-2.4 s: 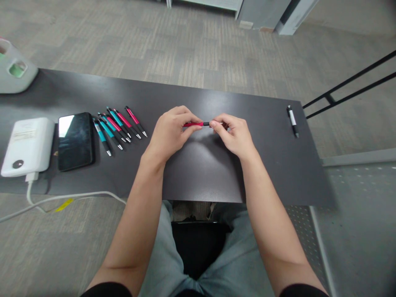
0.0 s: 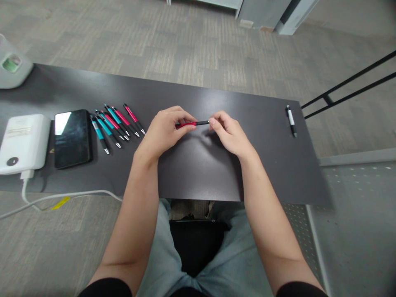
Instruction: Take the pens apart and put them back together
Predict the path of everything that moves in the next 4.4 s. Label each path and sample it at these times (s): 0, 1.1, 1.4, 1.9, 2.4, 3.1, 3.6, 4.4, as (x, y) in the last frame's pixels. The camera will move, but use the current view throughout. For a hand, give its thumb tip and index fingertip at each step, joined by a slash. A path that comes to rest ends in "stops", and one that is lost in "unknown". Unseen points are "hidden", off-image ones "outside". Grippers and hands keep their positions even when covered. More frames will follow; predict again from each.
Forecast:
red pen with black grip: (194, 123) (199, 121) (198, 121) (197, 118) (209, 115) (209, 114) (206, 116) (289, 115)
left hand: (194, 128)/(196, 126) (196, 123)/(197, 126) (195, 124)/(196, 125) (195, 121)/(195, 120) (202, 124)/(198, 129) (201, 123)/(197, 131) (190, 113)/(192, 110) (198, 124)/(194, 121)
right hand: (205, 117)/(210, 128) (211, 112)/(218, 129) (210, 111)/(218, 129) (209, 110)/(213, 124) (218, 107)/(218, 108) (218, 106)/(218, 108) (213, 118)/(218, 116) (293, 125)/(293, 126)

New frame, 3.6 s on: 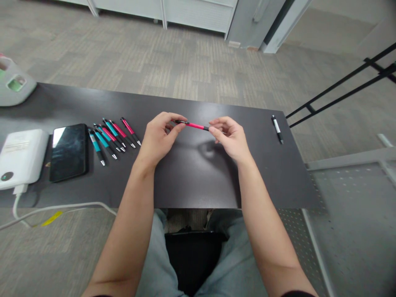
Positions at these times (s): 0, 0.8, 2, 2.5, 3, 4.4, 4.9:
red pen with black grip: (198, 126) (275, 123) (274, 129) stops
red pen barrel: (131, 130) (131, 130) (131, 130) (129, 119) (127, 106) (220, 139) (217, 137)
red pen with black grip: (122, 134) (122, 134) (122, 134) (128, 134) (136, 134) (165, 135) (165, 135)
black pen grip section: (136, 138) (136, 138) (136, 138) hidden hidden (216, 132) (212, 130)
left hand: (183, 124)/(185, 122) (191, 134)/(188, 131) (195, 138)/(198, 137) (206, 137)/(205, 137) (199, 141)/(202, 142) (217, 118)/(212, 122) (214, 116)/(206, 122)
right hand: (204, 128)/(209, 126) (280, 132)/(280, 134) (219, 127)/(220, 125) (130, 131)/(126, 125) (121, 109)/(119, 115) (213, 136)/(207, 135) (214, 136)/(209, 138)

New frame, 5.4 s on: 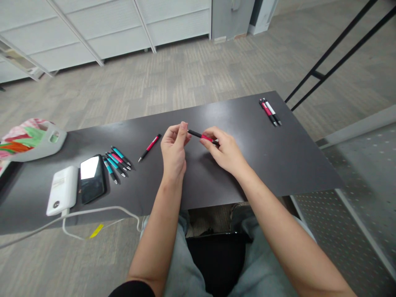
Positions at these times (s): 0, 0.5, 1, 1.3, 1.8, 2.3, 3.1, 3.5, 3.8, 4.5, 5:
red pen barrel: (206, 138) (214, 135) (206, 139) (200, 142) (203, 140) (198, 139) (203, 141) (214, 134) (215, 135) (213, 139) (226, 136)
black pen grip section: (194, 134) (204, 131) (199, 133) (194, 130) (190, 128) (187, 129) (176, 126) (184, 137) hidden hidden hidden
thin white ink refill: hidden hidden hidden hidden hidden hidden (187, 136) (199, 131) (200, 131) (199, 139) (208, 132)
left hand: (186, 119)/(185, 127) (179, 145)/(179, 144) (191, 135)/(192, 126) (197, 127)/(202, 129) (195, 126)/(193, 128) (194, 124)/(191, 131) (174, 119)/(176, 123) (189, 134)/(182, 137) (192, 142)/(185, 147) (199, 131)/(196, 134) (190, 138)/(192, 138)
right hand: (200, 138)/(199, 141) (208, 137)/(209, 138) (199, 136)/(201, 147) (193, 134)/(198, 151) (189, 139)/(198, 140) (191, 134)/(198, 143) (193, 138)/(199, 142) (204, 134)/(209, 136) (205, 134)/(210, 136) (205, 140)/(208, 141) (217, 135)/(217, 136)

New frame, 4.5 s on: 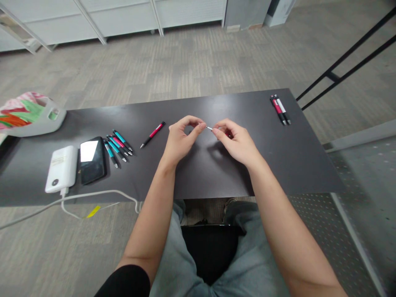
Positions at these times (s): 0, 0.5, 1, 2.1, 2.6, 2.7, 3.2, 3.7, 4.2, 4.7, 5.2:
red pen barrel: (219, 132) (233, 130) (233, 133) (233, 128) (228, 134) (228, 133) (231, 127) (231, 126) (229, 132) stops
thin white ink refill: (209, 128) (217, 123) (215, 128) (211, 133) (207, 133) (208, 133) (206, 137) stops
small white plastic pen part: hidden hidden hidden hidden hidden hidden (207, 136) (207, 135) (205, 132) (204, 128) (202, 125)
left hand: (207, 122)/(202, 125) (195, 128)/(197, 130) (198, 138)/(200, 132) (207, 142)/(203, 149) (212, 142)/(206, 151) (211, 139)/(204, 149) (174, 120)/(170, 126) (205, 137)/(205, 134) (206, 133)/(208, 136) (200, 135)/(200, 134) (199, 128)/(198, 128)
right hand: (211, 131)/(213, 133) (223, 128)/(223, 130) (221, 132)/(220, 134) (227, 130)/(223, 129) (222, 135)/(221, 136) (221, 135)/(221, 136) (229, 130)/(228, 127) (229, 130)/(231, 129) (229, 134)/(232, 137) stops

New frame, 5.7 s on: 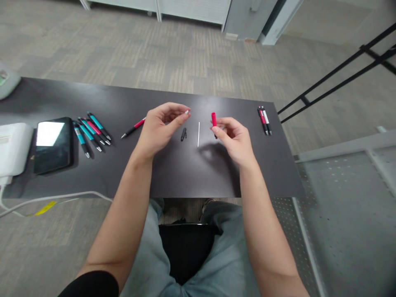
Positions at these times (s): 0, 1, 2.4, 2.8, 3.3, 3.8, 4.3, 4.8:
red pen barrel: (215, 124) (194, 123) (185, 130) (191, 128) (186, 127) (179, 125) (173, 123) (176, 128)
thin white ink refill: (199, 134) (199, 134) (206, 131) (201, 120) (193, 116) (184, 113) (179, 112) (183, 118)
small metal spring: (186, 134) (186, 134) (186, 134) (186, 134) (186, 134) (186, 134) (188, 134) (201, 116)
left hand: (196, 115)/(188, 113) (202, 120)/(191, 119) (196, 134)/(196, 132) (198, 132)/(196, 130) (193, 131)/(192, 129) (185, 128)/(184, 126) (180, 126)/(178, 125) (184, 130)/(181, 129)
right hand: (208, 126)/(210, 123) (193, 133)/(197, 128) (209, 134)/(212, 135) (195, 122)/(202, 126) (190, 117)/(195, 123) (182, 125)/(188, 124) (187, 138)/(188, 137) (197, 116)/(203, 115)

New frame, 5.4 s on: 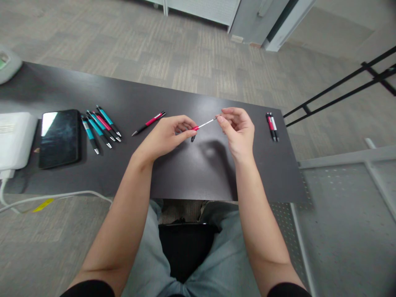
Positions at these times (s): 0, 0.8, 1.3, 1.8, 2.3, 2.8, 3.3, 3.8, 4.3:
red pen barrel: (192, 130) (184, 122) (188, 128) (189, 129) (190, 128) (188, 131) stops
black pen grip section: (193, 137) (196, 134) (226, 115) (218, 117) (208, 123) (204, 131) stops
thin white ink refill: (207, 123) (197, 114) (202, 122) (201, 125) hidden hidden hidden hidden hidden
small metal spring: (216, 117) (202, 110) (208, 118) hidden hidden hidden hidden hidden hidden
left hand: (201, 133)/(197, 132) (190, 125)/(187, 124) (192, 131)/(191, 130) (193, 132)/(193, 131) (194, 131)/(195, 130) (196, 134)/(196, 133) stops
right hand: (215, 114)/(220, 113) (190, 138)/(195, 129) (224, 112)/(229, 111) (217, 114)/(223, 113) (206, 125)/(216, 122) (202, 123)/(216, 137) (200, 127)/(209, 135) (198, 133)/(205, 132) (198, 130)/(206, 135)

